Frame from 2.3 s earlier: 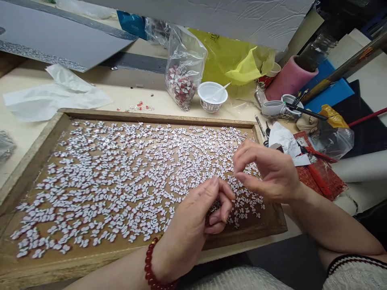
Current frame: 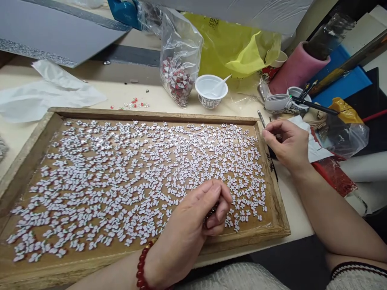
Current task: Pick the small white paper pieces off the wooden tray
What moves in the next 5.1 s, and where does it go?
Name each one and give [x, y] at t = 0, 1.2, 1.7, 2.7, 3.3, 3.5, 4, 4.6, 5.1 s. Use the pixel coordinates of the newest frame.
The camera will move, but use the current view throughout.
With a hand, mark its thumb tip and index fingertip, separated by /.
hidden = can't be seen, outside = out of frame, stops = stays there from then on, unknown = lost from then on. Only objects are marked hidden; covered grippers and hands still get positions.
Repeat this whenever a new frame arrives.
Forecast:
left hand: [223, 185]/[230, 205] [226, 186]/[223, 220] [227, 186]/[223, 218] [228, 189]/[224, 223] [228, 188]/[223, 220] [225, 187]/[220, 222] [231, 191]/[223, 222] [223, 183]/[223, 221] [226, 188]/[227, 220]
right hand: [264, 133]/[265, 133] [258, 139]/[259, 142] [257, 140]/[258, 142] [255, 143]/[256, 144] [254, 143]/[255, 145] [254, 144]/[255, 145] [253, 144]/[255, 146] [252, 147]/[253, 149] [251, 148]/[252, 151]

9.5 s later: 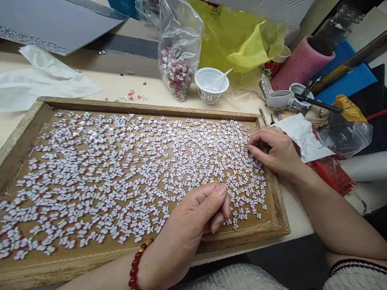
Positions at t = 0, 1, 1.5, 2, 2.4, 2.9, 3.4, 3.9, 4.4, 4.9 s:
right hand: [250, 146]/[252, 149] [250, 146]/[252, 149] [250, 146]/[252, 149] [250, 146]/[252, 149] [250, 146]/[252, 149] [250, 146]/[253, 149] [251, 145]/[253, 147] [255, 139]/[254, 142] [284, 117]/[282, 125] [258, 133]/[255, 136]

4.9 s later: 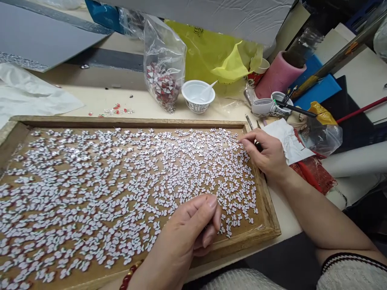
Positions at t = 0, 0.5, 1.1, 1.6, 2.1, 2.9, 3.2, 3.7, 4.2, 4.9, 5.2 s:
left hand: [219, 195]/[217, 233] [219, 200]/[219, 238] [218, 199]/[217, 237] [218, 198]/[217, 235] [217, 199]/[216, 236] [218, 199]/[217, 235] [218, 197]/[218, 234] [218, 199]/[218, 236] [219, 200]/[226, 213] [211, 191]/[213, 213] [202, 189]/[206, 209]
right hand: [245, 141]/[242, 143] [235, 149]/[234, 150] [233, 148]/[232, 150] [233, 149]/[232, 151] [234, 149]/[233, 152] [233, 150]/[231, 151] [233, 149]/[232, 151] [241, 143]/[241, 147] [236, 143]/[237, 146] [241, 149]/[239, 148] [247, 214]/[236, 215]

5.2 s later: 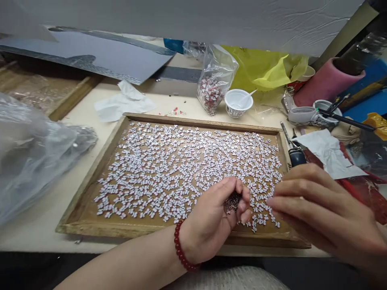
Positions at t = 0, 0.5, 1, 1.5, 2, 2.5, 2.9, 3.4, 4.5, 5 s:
bunch of small metal pins: [232, 203] [247, 205] [257, 198] [250, 193] [243, 188] [242, 186] [234, 197] [226, 203] [225, 201] [224, 200]
left hand: [238, 179]/[242, 194] [255, 180]/[262, 186] [274, 172]/[275, 184] [271, 179]/[267, 188] [269, 184]/[260, 189] [262, 180]/[259, 187] [242, 178]/[252, 181] [236, 178]/[242, 196] [235, 175]/[241, 192] [234, 175]/[240, 190]
right hand: [279, 206]/[269, 203] [258, 214]/[249, 213] [270, 197]/[271, 194] [279, 190]/[274, 189] [269, 184]/[266, 186] [267, 184]/[269, 187] [246, 148]/[245, 152] [230, 146]/[231, 150] [236, 150]/[236, 151] [233, 151]/[234, 153]

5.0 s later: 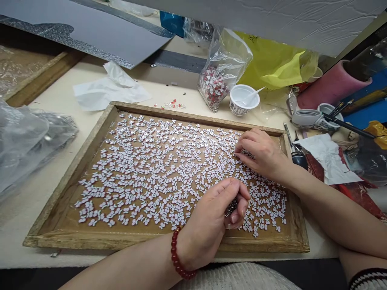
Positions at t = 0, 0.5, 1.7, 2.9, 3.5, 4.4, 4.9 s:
bunch of small metal pins: [230, 208] [226, 194] [239, 204] [235, 201] hidden hidden hidden
left hand: [241, 180]/[247, 197] [228, 172]/[240, 178] [263, 200]/[258, 209] [259, 197]/[255, 201] [256, 192]/[255, 205] [256, 192]/[252, 207] [255, 192]/[251, 206]
right hand: [237, 152]/[238, 155] [244, 189]/[239, 187] [264, 206]/[263, 202] [262, 198]/[262, 198] [260, 202]/[259, 208] [248, 152]/[246, 155] [246, 153]/[245, 156]

